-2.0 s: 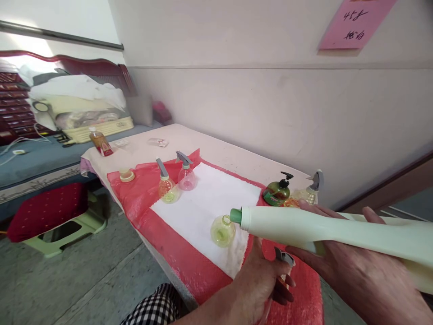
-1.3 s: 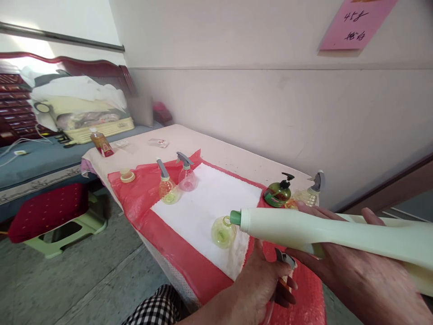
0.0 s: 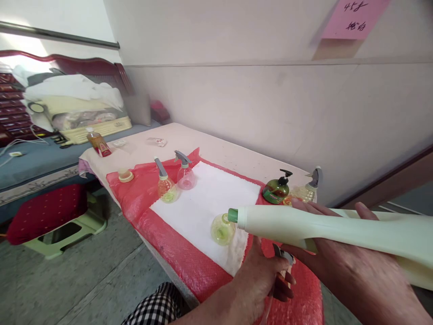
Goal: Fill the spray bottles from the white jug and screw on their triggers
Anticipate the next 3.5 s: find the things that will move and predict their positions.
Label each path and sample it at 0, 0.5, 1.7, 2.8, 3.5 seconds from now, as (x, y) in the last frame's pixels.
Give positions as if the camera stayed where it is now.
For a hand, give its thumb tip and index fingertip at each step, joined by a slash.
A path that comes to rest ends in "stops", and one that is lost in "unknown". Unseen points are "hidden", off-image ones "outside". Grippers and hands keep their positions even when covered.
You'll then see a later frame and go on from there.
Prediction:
white detergent jug with green spout: (350, 234) (348, 234) (339, 233) stops
right hand: (292, 231)/(292, 205) (295, 230)/(293, 207) (324, 235)/(280, 208) (318, 237)/(282, 217) (319, 238)/(278, 221)

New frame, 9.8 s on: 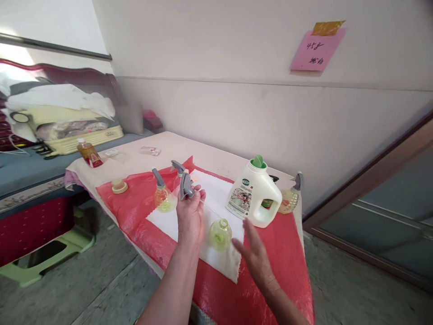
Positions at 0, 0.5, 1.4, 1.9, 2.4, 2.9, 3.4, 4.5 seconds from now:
clear yellow spray bottle body: (220, 235) (227, 230) (244, 228) (246, 230) (248, 236) (246, 249) (239, 237) (245, 233)
grey and orange spray trigger with tube: (186, 186) (214, 195) (215, 194) (221, 196) (224, 197) (232, 196) (217, 195) (217, 198)
left hand: (200, 190)/(194, 185) (224, 200)/(220, 197) (223, 198)/(221, 199) (228, 202)/(227, 202) (232, 203)/(230, 203) (236, 205)/(235, 207) (225, 200)/(222, 201) (229, 200)/(225, 199)
right hand: (236, 235)/(245, 218) (226, 242)/(235, 221) (240, 240)/(251, 221) (243, 242)/(253, 222) (248, 240)/(250, 225) (257, 232)/(236, 237) (233, 258)/(247, 223) (240, 248)/(253, 228)

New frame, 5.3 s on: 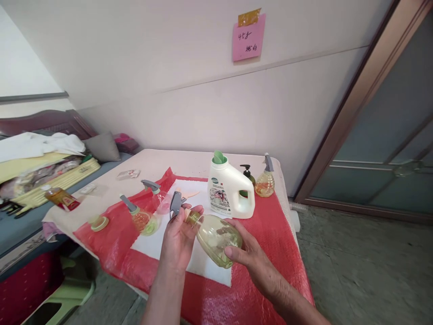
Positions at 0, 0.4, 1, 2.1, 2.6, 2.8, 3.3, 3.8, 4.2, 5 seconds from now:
clear yellow spray bottle body: (217, 238) (214, 237) (216, 237) (216, 241) (212, 246) (214, 248) (208, 246) (210, 248) (205, 254) (205, 252)
grey and orange spray trigger with tube: (177, 203) (163, 205) (177, 204) (180, 203) (178, 204) (179, 204) (172, 207) (179, 204) (176, 203) (167, 208)
left hand: (182, 207)/(188, 207) (175, 206)/(176, 203) (184, 207)/(189, 209) (188, 209)/(192, 212) (185, 210)/(190, 213) (186, 210)/(191, 213) (181, 210)/(185, 214) (185, 209)/(189, 213) (180, 208)/(185, 213) (179, 207)/(179, 205)
right hand: (224, 246)/(222, 223) (216, 257)/(221, 221) (217, 257)/(223, 220) (220, 255)/(221, 223) (227, 237)/(211, 235) (228, 233)/(208, 241) (222, 246)/(216, 229) (209, 268)/(213, 231) (218, 260)/(207, 241) (208, 275)/(214, 233)

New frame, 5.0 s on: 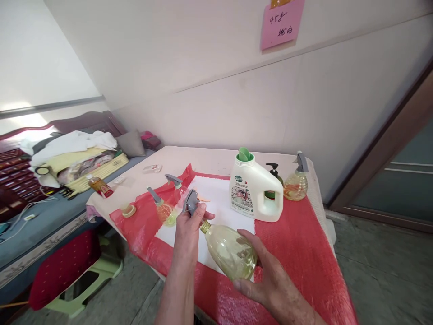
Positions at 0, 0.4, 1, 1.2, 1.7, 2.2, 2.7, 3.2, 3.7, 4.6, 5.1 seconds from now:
clear yellow spray bottle body: (230, 251) (231, 249) (238, 243) (238, 242) (239, 247) (240, 251) (244, 247) (236, 245) (243, 254) (246, 259) (247, 258)
grey and orange spray trigger with tube: (191, 202) (197, 199) (200, 198) (199, 199) (202, 200) (198, 204) (200, 202) (195, 205) (201, 205) (210, 201) (214, 207)
left hand: (204, 203)/(203, 201) (201, 202)/(208, 206) (204, 202)/(213, 205) (206, 203)/(214, 208) (211, 205)/(218, 209) (213, 208)/(216, 211) (212, 208)/(217, 210) (207, 208)/(213, 212) (212, 210)/(219, 215) (217, 210)/(224, 210) (234, 219)/(234, 214)
right hand: (234, 276)/(238, 233) (240, 270)/(237, 232) (253, 250)/(249, 228) (253, 249)/(249, 227) (257, 239)/(234, 234) (264, 235)/(229, 237) (240, 276)/(249, 231) (254, 250)/(241, 230) (241, 282)/(246, 232) (266, 258)/(241, 233) (246, 284)/(244, 234)

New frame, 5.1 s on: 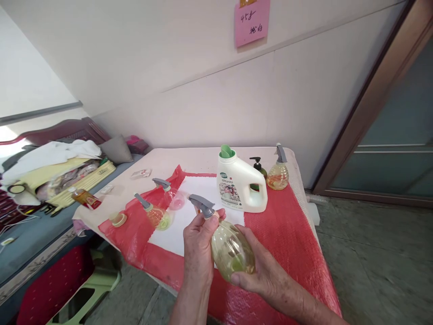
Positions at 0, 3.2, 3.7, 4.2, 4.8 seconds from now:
clear yellow spray bottle body: (231, 250) (282, 199) stops
grey and orange spray trigger with tube: (202, 206) (285, 177) stops
ribbed yellow-green spray bottle with grey trigger: (154, 214) (154, 214) (154, 214) (147, 213) (226, 237)
left hand: (218, 215)/(219, 211) (211, 217)/(214, 218) (153, 219)/(153, 214) (157, 212)/(153, 201) (194, 219)/(194, 210)

